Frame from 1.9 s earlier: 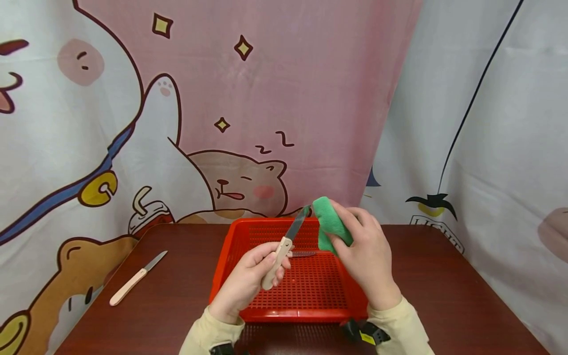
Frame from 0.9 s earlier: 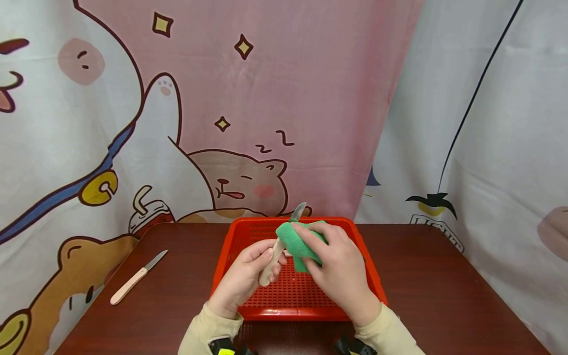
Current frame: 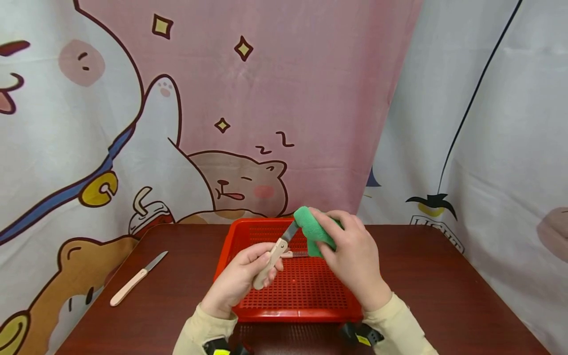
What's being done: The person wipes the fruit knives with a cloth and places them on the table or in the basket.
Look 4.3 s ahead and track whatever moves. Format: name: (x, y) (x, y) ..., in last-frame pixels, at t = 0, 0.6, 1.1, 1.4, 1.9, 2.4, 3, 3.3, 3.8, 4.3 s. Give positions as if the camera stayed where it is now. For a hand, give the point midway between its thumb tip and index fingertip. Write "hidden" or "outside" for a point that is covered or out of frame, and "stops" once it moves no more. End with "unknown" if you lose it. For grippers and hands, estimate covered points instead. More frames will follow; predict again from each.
green cloth: (313, 231) (325, 224) (336, 221) (325, 227) (301, 242) (295, 244) (306, 233) (312, 229) (329, 224) (332, 229)
left hand: (286, 254) (286, 254) (279, 248) (277, 246) (279, 247) (282, 249) (284, 251) (284, 252) (281, 250) (278, 247)
right hand: (321, 226) (332, 220) (341, 216) (333, 221) (309, 235) (298, 240) (313, 228) (319, 224) (334, 219) (337, 224)

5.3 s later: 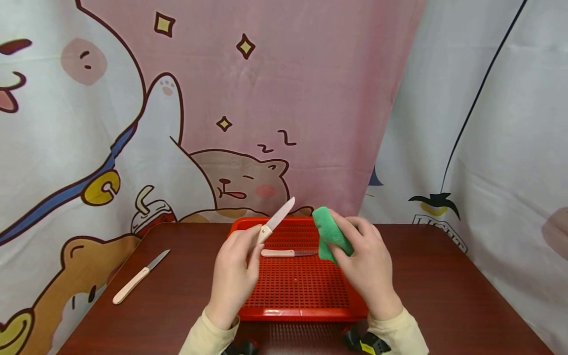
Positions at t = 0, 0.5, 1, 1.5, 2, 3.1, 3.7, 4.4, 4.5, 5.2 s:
green cloth: (331, 234) (317, 240) (298, 249) (296, 246) (315, 232) (331, 230) (299, 246) (296, 248) (298, 245) (323, 229)
fruit knife with pale handle: (264, 234) (269, 234) (274, 235) (277, 239) (279, 238) (274, 237) (276, 238) (277, 240) (278, 240) (282, 241)
left hand: (268, 237) (271, 238) (278, 238) (283, 240) (282, 241) (277, 240) (279, 241) (283, 242) stops
right hand: (337, 229) (324, 235) (302, 244) (301, 240) (322, 225) (337, 225) (304, 240) (300, 242) (304, 239) (329, 224)

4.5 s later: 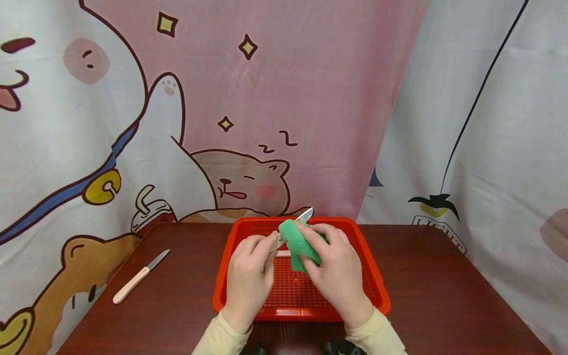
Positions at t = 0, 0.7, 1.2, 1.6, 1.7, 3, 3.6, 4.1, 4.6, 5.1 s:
green cloth: (300, 245) (324, 229) (338, 228) (341, 229) (338, 230) (294, 248) (311, 235) (331, 231) (358, 229) (378, 232)
right hand: (305, 239) (330, 224) (344, 223) (347, 223) (345, 225) (297, 243) (318, 231) (337, 226) (364, 224) (385, 226)

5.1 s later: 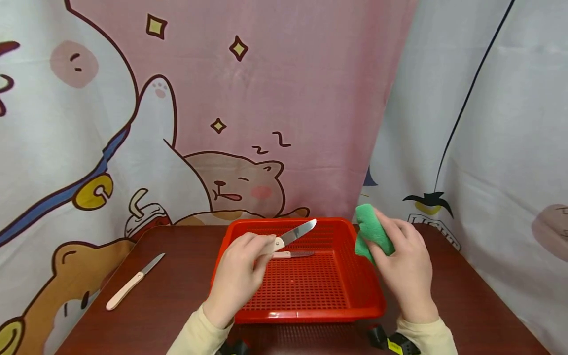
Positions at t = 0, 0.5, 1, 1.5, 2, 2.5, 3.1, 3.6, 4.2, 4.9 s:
fruit knife with pale handle: (279, 243) (294, 232) (296, 237) (293, 247) (289, 256) (286, 262) stops
left hand: (280, 249) (295, 237) (299, 241) (299, 253) (294, 260) (289, 266) (289, 267) (294, 267) (298, 229) (262, 217)

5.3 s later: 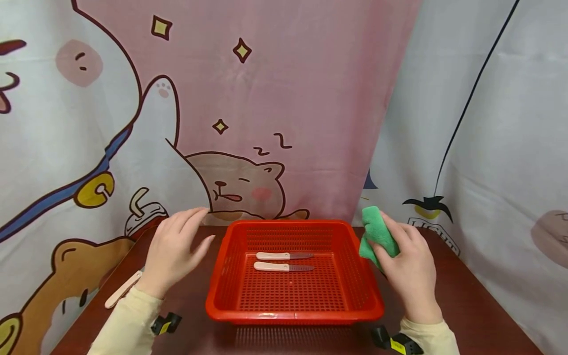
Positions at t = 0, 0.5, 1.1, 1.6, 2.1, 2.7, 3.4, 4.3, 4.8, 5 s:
green cloth: (376, 234) (376, 234) (375, 235) (375, 235) (376, 235) (376, 235) (376, 235) (359, 238) (318, 253) (308, 257)
fruit knife with pale handle: (135, 278) (135, 278) (135, 278) (136, 277) (136, 275) (149, 249) (175, 230) (234, 231) (283, 251) (289, 255)
left hand: (215, 222) (163, 247) (141, 265) (136, 281) (136, 279) (150, 255) (179, 233) (242, 235) (289, 256) (296, 261)

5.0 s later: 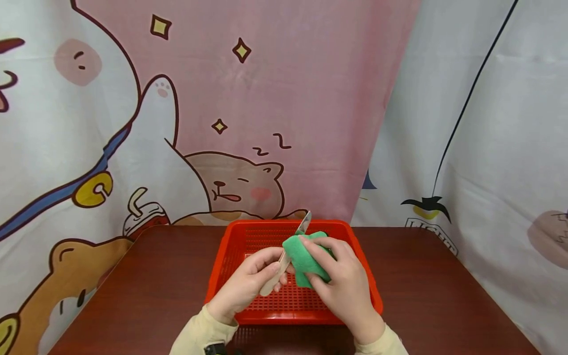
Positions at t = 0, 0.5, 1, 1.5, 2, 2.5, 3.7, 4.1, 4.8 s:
green cloth: (306, 257) (307, 257) (325, 247) (363, 235) (351, 241) (313, 257) (311, 256) (326, 247) (338, 243)
right hand: (312, 255) (311, 253) (333, 242) (370, 229) (358, 235) (319, 254) (317, 252) (333, 244) (345, 237)

